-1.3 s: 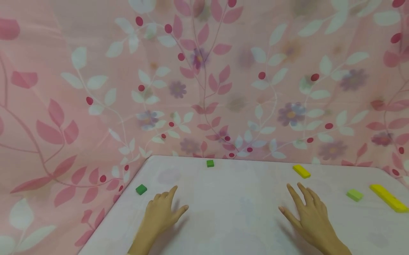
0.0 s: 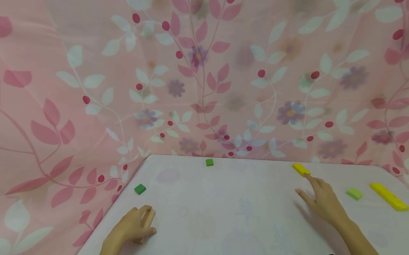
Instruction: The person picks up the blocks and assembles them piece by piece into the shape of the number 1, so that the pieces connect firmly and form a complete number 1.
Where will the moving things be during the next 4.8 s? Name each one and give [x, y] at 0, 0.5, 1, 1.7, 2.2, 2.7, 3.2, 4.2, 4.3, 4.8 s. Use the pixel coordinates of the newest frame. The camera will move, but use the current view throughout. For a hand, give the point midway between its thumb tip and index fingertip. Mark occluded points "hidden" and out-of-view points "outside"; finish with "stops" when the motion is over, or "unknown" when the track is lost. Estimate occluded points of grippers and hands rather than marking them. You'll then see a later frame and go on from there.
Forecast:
left hand: [151, 221] [147, 225] [145, 228] [142, 230] [143, 229] [142, 230] [142, 232] [145, 230] [145, 231] [144, 223]
right hand: [301, 184] [304, 178] [306, 174] [305, 176] [297, 173] [296, 170] [296, 174] stops

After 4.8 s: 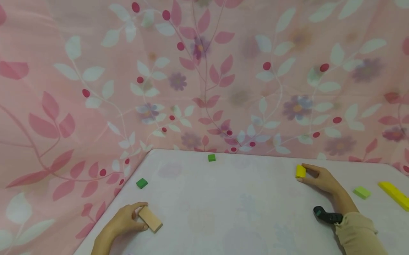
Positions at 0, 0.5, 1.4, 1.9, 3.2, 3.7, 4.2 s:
natural wooden rectangular block: [150, 219] [150, 219] [163, 212] [171, 209] [203, 203] [218, 203] [235, 205]
left hand: [145, 218] [145, 219] [152, 218] [161, 215] [192, 208] [208, 207] [224, 207]

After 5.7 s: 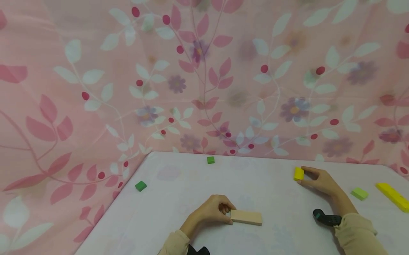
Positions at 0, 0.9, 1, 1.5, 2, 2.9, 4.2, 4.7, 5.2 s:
short yellow block: [299, 174] [296, 177] [293, 177] [276, 180] [265, 183] [254, 189] [246, 200] [245, 202] [244, 203]
right hand: [300, 175] [298, 178] [294, 178] [277, 182] [265, 185] [255, 191] [245, 202] stops

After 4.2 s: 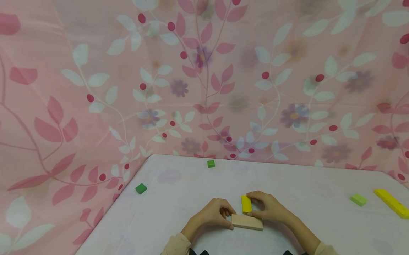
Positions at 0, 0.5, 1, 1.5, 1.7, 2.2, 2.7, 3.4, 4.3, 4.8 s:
right hand: [246, 205] [245, 207] [245, 207] [245, 207] [246, 208] [246, 207] [246, 207] [248, 207] [267, 206] [279, 206]

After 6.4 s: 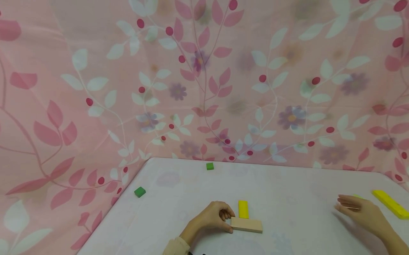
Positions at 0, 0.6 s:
right hand: [338, 203] [360, 206]

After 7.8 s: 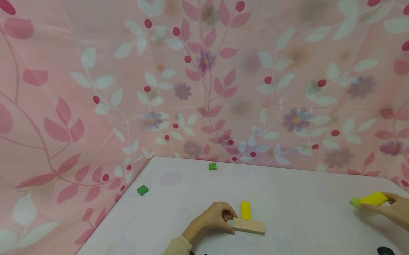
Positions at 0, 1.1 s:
long yellow block: [374, 199] [339, 191]
right hand: [376, 201] [339, 192]

